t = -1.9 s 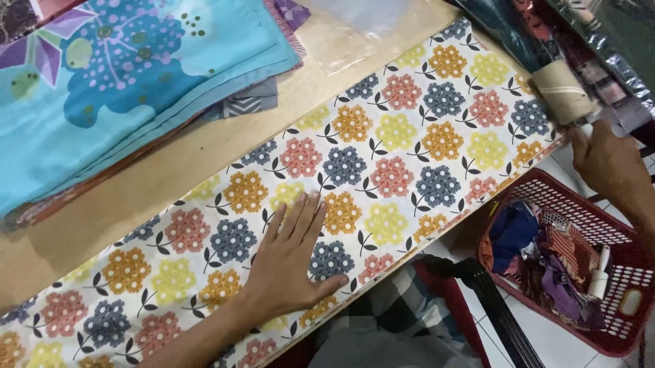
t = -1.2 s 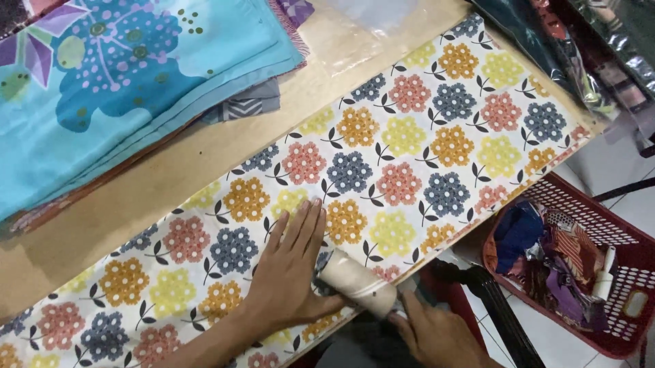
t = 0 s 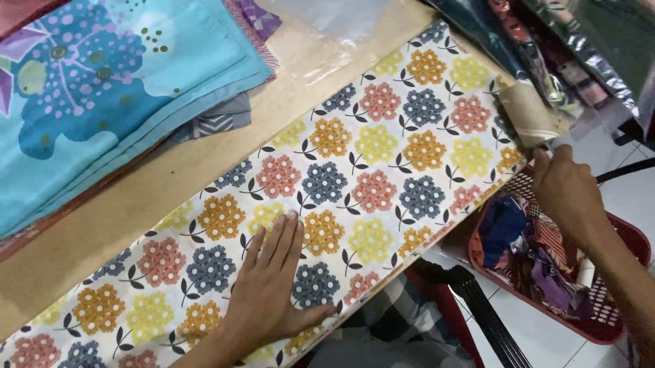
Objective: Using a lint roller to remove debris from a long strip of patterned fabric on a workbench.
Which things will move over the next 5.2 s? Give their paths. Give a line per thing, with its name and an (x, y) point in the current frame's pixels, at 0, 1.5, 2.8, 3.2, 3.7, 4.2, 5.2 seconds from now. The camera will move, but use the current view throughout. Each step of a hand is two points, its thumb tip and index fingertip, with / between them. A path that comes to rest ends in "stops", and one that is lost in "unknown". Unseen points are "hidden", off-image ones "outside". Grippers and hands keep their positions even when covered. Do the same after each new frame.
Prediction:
beige lint roller with gray handle: (529, 118) (352, 196) (500, 83) (383, 129) (292, 190) (332, 132) (449, 31)
left hand: (339, 311)/(299, 224) (314, 276)/(289, 210) (314, 279)/(288, 216) (277, 242)/(241, 190) (281, 242)/(234, 187) (281, 238)/(235, 182) (279, 238)/(231, 181)
right hand: (539, 151)/(554, 163) (381, 239)/(401, 223) (504, 116)/(527, 132) (405, 183)/(423, 163) (319, 223)/(337, 219) (358, 174)/(377, 171) (456, 55)/(478, 71)

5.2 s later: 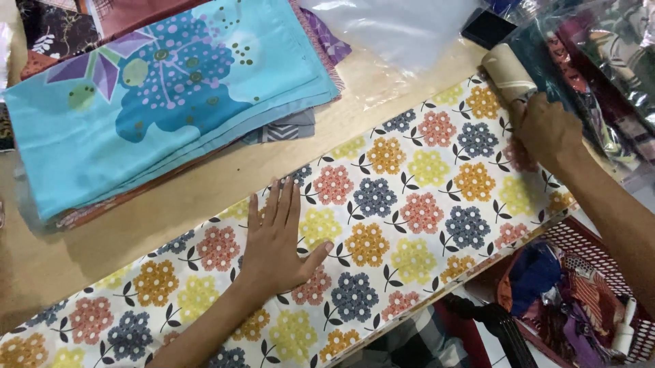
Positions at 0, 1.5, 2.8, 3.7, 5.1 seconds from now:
beige lint roller with gray handle: (510, 76) (387, 170) (512, 79) (381, 226) (551, 117)
right hand: (514, 98)/(534, 115) (416, 218)/(422, 209) (519, 104)/(534, 118) (399, 271)/(418, 262) (554, 150)/(561, 161)

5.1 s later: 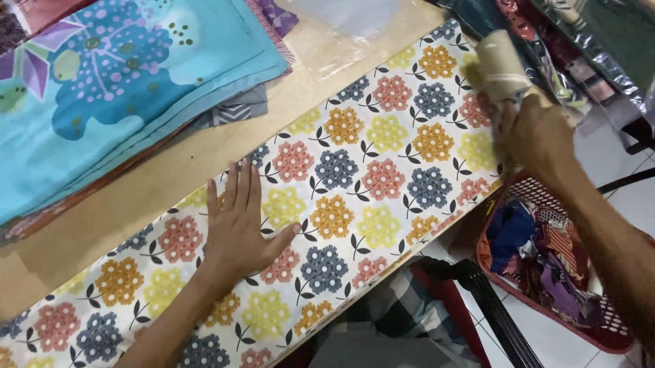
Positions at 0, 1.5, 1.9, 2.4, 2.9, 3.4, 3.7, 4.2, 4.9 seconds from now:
beige lint roller with gray handle: (504, 70) (418, 172) (503, 112) (550, 98) (359, 254) (364, 248) (391, 219) (450, 166) (558, 107)
left hand: (299, 225)/(254, 164) (323, 249)/(320, 194) (322, 249)/(321, 193) (321, 257)/(319, 202) (334, 279)/(306, 199) (333, 279)/(318, 202) (335, 275)/(319, 199) (335, 276)/(321, 201) (334, 280)/(320, 206)
right hand: (509, 103)/(517, 113) (436, 205)/(451, 207) (510, 145)/(530, 154) (549, 130)/(577, 140) (392, 294)/(399, 275) (389, 286)/(400, 278) (413, 258)/(429, 251) (466, 204)/(480, 204) (563, 139)/(582, 156)

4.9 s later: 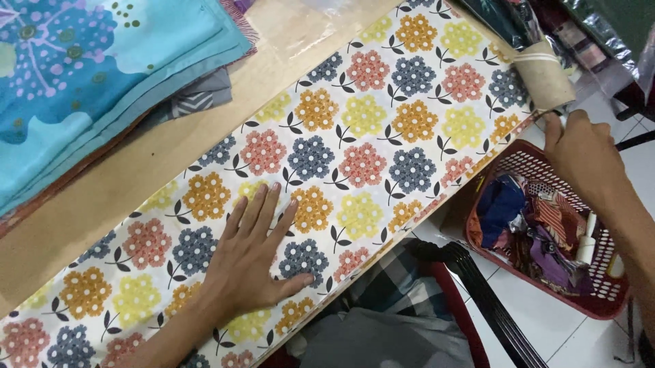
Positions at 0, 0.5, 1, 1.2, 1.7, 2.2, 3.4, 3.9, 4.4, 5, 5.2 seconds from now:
beige lint roller with gray handle: (545, 79) (438, 158) (328, 266) (332, 263) (354, 228) (419, 161) (408, 151) (258, 178) (290, 134) (370, 57) (391, 39)
left hand: (313, 278)/(293, 202) (314, 281)/(292, 203) (316, 287)/(285, 199) (318, 289)/(286, 198) (318, 288)/(288, 199) (319, 286)/(290, 196) (283, 238)/(237, 173) (270, 232)/(213, 167) (272, 229)/(222, 167) (271, 229)/(221, 167) (267, 228)/(214, 164)
right hand: (550, 114)/(570, 130) (462, 209)/(461, 195) (361, 311)/(368, 296) (361, 305)/(373, 285) (379, 268)/(395, 258) (437, 200)/(451, 210) (434, 194)/(440, 192) (287, 217)/(307, 208) (316, 173)/(337, 176) (384, 94)/(407, 105) (406, 72)/(424, 85)

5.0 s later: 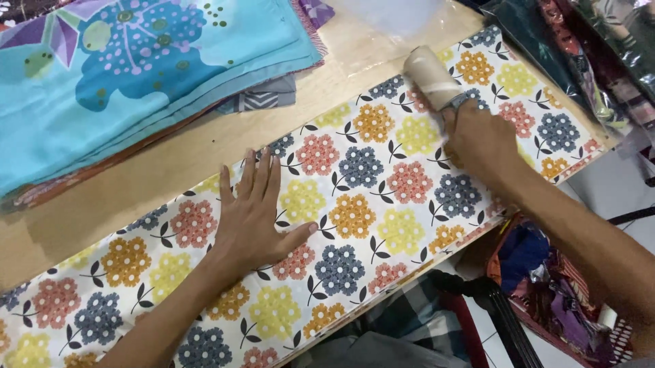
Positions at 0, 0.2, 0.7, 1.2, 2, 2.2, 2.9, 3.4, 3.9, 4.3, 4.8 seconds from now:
beige lint roller with gray handle: (434, 81) (457, 68) (510, 49) (345, 203) (419, 131) (455, 106) (538, 76) (354, 218) (396, 175) (442, 135) (505, 94)
left hand: (319, 226)/(280, 160) (316, 224)/(278, 155) (316, 227)/(278, 157) (325, 230)/(304, 172) (320, 227)/(322, 178) (319, 228)/(321, 178) (318, 231)/(320, 181) (328, 240)/(318, 180) (328, 237)/(331, 185) stops
right hand: (443, 116)/(462, 131) (468, 99)/(481, 114) (515, 76)/(532, 88) (367, 244)/(390, 243) (435, 171)/(452, 165) (466, 143)/(480, 150) (541, 104)/(552, 122) (378, 254)/(398, 250) (413, 218)/(436, 210) (459, 172)/(478, 172) (518, 128)/(527, 144)

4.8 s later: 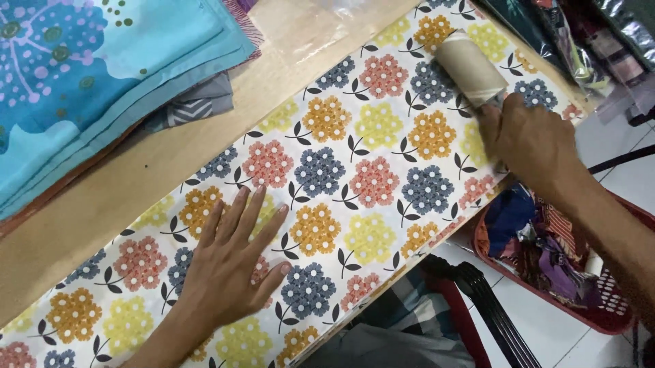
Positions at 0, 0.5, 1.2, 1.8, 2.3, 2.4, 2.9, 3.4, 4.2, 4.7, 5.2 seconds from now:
beige lint roller with gray handle: (472, 70) (527, 40) (330, 256) (371, 196) (426, 131) (444, 114) (527, 65) (410, 151) (359, 229) (416, 166) (539, 93)
left hand: (290, 265)/(284, 207) (287, 274)/(281, 217) (298, 284)/(270, 209) (297, 278)/(281, 205) (297, 280)/(281, 201) (297, 281)/(282, 202) (294, 283)/(279, 211) (302, 293)/(279, 216) (307, 296)/(292, 218) stops
right hand: (488, 109)/(500, 123) (529, 74)/(555, 94) (357, 294)/(381, 287) (397, 239)/(424, 237) (447, 176)/(474, 178) (462, 159)/(489, 164) (533, 98)/(554, 133) (432, 202)/(453, 210) (385, 275)/(406, 270) (437, 213)/(459, 221) (538, 134)/(568, 148)

